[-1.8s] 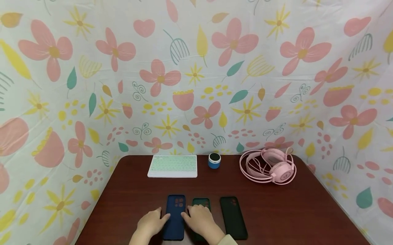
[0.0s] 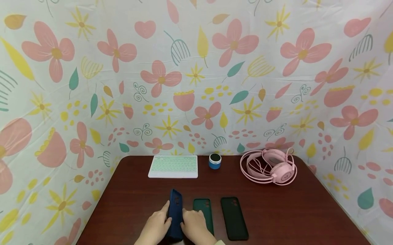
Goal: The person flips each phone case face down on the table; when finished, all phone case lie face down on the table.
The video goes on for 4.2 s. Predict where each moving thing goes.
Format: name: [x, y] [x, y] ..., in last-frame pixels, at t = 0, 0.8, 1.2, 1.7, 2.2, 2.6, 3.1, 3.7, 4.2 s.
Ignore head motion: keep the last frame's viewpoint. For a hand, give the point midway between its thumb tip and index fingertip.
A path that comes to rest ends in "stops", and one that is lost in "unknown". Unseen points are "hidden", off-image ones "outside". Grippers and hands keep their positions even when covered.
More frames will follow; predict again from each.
left hand: [178, 210] [181, 209] [183, 209] [185, 210] [187, 210] [188, 211] [189, 211] [180, 223] [184, 224]
right hand: [187, 218] [183, 218] [183, 219] [185, 215] [187, 206] [185, 211] [186, 211] stops

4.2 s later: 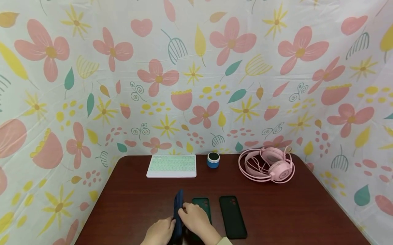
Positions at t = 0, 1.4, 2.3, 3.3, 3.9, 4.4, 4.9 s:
left hand: [183, 223] [182, 220] [181, 218] [179, 215] [175, 214] stops

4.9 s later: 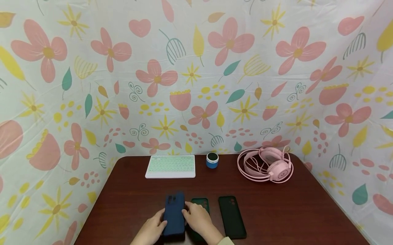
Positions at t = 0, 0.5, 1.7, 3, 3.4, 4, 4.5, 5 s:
left hand: [173, 216] [174, 217] [170, 222] [184, 219] [200, 221] stops
right hand: [188, 209] [187, 210] [186, 217] [201, 205] [217, 203] [216, 209] stops

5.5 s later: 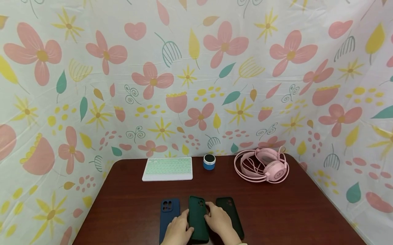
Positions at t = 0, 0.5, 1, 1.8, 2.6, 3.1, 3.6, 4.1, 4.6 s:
right hand: [210, 211] [208, 211] [206, 210] [202, 211] [201, 212] [200, 211] [202, 200] [201, 202] [202, 203]

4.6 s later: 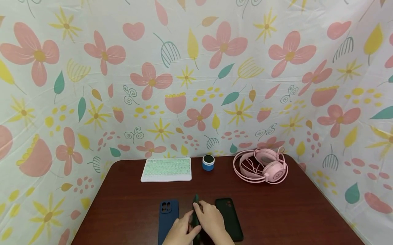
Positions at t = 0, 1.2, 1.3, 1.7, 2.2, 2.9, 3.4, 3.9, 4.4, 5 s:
left hand: [203, 218] [200, 229] [200, 229] [200, 226] [198, 223] [195, 220] [194, 217] [196, 217] [195, 218] [196, 222]

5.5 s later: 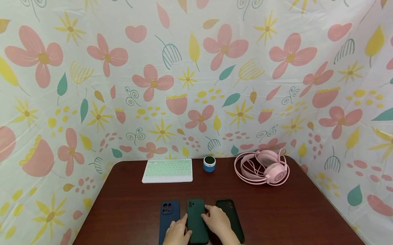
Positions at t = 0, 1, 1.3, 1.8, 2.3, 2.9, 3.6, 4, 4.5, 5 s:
left hand: [197, 225] [199, 225] [214, 229] [226, 232] [230, 235] [231, 235] [230, 231] [229, 228] [228, 224] [228, 224]
right hand: [208, 212] [211, 210] [225, 202] [244, 203] [241, 209] [240, 213] [239, 213] [238, 212] [235, 212] [233, 212]

